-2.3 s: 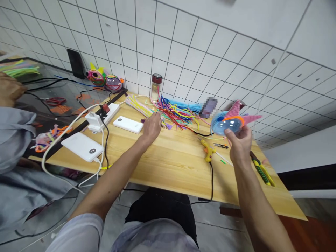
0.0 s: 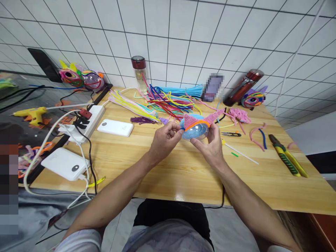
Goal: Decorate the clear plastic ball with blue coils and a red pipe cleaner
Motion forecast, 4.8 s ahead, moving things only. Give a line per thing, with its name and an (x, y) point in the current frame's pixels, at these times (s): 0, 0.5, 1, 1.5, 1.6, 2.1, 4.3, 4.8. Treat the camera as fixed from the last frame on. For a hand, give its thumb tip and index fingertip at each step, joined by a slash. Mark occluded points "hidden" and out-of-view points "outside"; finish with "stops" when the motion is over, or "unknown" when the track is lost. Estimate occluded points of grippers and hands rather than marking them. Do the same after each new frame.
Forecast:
clear plastic ball with pink ears: (195, 130) (195, 130) (195, 130) (195, 130) (195, 130) (195, 131) (183, 129) (183, 129)
small blue coil: (182, 130) (182, 130) (181, 130) (181, 130) (182, 130) (181, 130) (172, 128) (172, 128)
left hand: (184, 132)/(181, 132) (183, 132)/(179, 133) (182, 134)/(180, 129) (180, 133)/(183, 128) (180, 133)/(183, 128) (180, 132)/(184, 129) (183, 137)/(176, 122) (182, 140)/(175, 122)
right hand: (189, 139)/(204, 122) (188, 139)/(204, 123) (189, 139)/(204, 123) (189, 139)/(204, 124) (189, 139)/(204, 124) (190, 139)/(204, 123) (187, 133)/(194, 121) (189, 135)/(196, 121)

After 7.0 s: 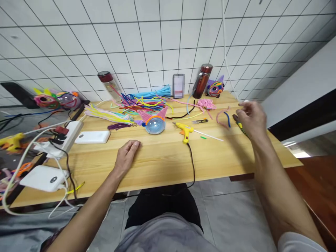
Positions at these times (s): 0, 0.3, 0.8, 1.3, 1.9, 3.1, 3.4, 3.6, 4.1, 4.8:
short blue pipe cleaner: (228, 118) (228, 118) (228, 118) (228, 118) (228, 118) (228, 118) (228, 118) (228, 118) (235, 110) (188, 132)
left hand: (138, 142)/(140, 146) (140, 144)/(141, 147) (145, 147)/(144, 148) (172, 156)/(173, 161) (188, 173)/(190, 176) (188, 169)/(192, 173) (187, 167)/(191, 172) (187, 168)/(192, 173) (188, 164)/(195, 166) (180, 135)/(180, 137)

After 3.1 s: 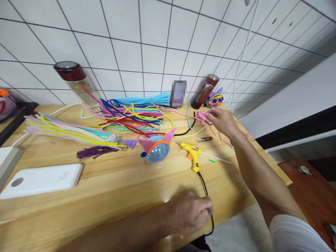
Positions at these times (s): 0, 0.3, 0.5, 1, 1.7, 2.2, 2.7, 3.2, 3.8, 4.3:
short blue pipe cleaner: (229, 136) (229, 136) (229, 136) (238, 129) (210, 170) (214, 184) (212, 207) (213, 219) (188, 204) (182, 206)
small black thread snips: (204, 139) (204, 139) (204, 139) (204, 139) (204, 139) (204, 139) (204, 139) (204, 139) (203, 139) (209, 134)
left hand: (204, 212)/(209, 215) (203, 209)/(208, 215) (203, 211)/(209, 217) (206, 207)/(213, 207) (198, 173)/(196, 174) (201, 182)/(201, 184) (199, 183)/(202, 186) (208, 188)/(207, 185) (201, 179)/(196, 178) (196, 172)/(191, 172)
right hand: (206, 114)/(206, 118) (250, 117)/(249, 120) (244, 132)/(243, 135) (241, 132)/(242, 135) (225, 171)/(216, 170) (207, 181)/(205, 184) (204, 185)/(208, 190) (206, 192)/(210, 196) (206, 141)/(203, 137) (209, 138)/(208, 137)

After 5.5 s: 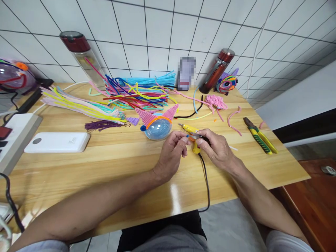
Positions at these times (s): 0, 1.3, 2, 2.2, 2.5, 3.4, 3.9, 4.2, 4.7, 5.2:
short blue pipe cleaner: (187, 137) (189, 137) (174, 174) (174, 175) (174, 176) (174, 173) (173, 175) (177, 168) stops
small black thread snips: (201, 138) (199, 139) (198, 140) (198, 140) (197, 139) (196, 139) (196, 139) (195, 139) stops
right hand: (196, 140)/(193, 139) (195, 140)/(193, 141) (194, 141)/(192, 142) (195, 141)/(191, 141) (193, 141)/(189, 139) (195, 141)/(188, 139) (194, 141)/(189, 141) (196, 140)/(190, 139) (196, 140)/(187, 134) (195, 139)/(186, 135)

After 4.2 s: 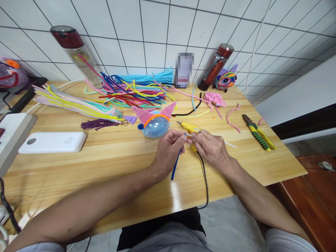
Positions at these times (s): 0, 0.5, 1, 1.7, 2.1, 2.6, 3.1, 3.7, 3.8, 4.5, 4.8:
short blue pipe cleaner: (175, 166) (175, 163) (176, 164) (171, 171) (171, 172) (171, 172) (170, 171) (185, 133) stops
right hand: (195, 138)/(188, 137) (194, 137)/(185, 132) (193, 137)/(184, 133) (194, 137)/(187, 132) (195, 137)/(188, 133) (196, 136)/(188, 132) (194, 138)/(186, 130) (191, 137)/(186, 133) (191, 137)/(186, 133) (194, 136)/(188, 135) (195, 136)/(187, 129)

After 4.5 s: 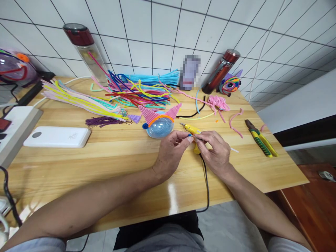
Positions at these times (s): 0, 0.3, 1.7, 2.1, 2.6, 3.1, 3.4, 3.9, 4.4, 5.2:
short blue pipe cleaner: (190, 136) (189, 134) (195, 151) (206, 148) (202, 152) (200, 131) (197, 134) (196, 132) (193, 133) (186, 145)
left hand: (194, 137)/(190, 137) (193, 137)/(189, 134) (203, 142)/(198, 140) (205, 133)/(196, 127) (201, 132)/(197, 133) (190, 133)/(193, 134) (188, 135)/(191, 137) (187, 132)/(189, 135) (186, 132)/(188, 134) (190, 127)/(190, 131)
right hand: (198, 138)/(192, 136) (198, 139)/(192, 131) (202, 128)/(200, 122) (197, 140)/(197, 132) (203, 136)/(202, 131) (204, 132)/(200, 135) (201, 135)/(198, 133) (202, 132)/(198, 132) (199, 131)/(198, 136) (192, 126)/(196, 129)

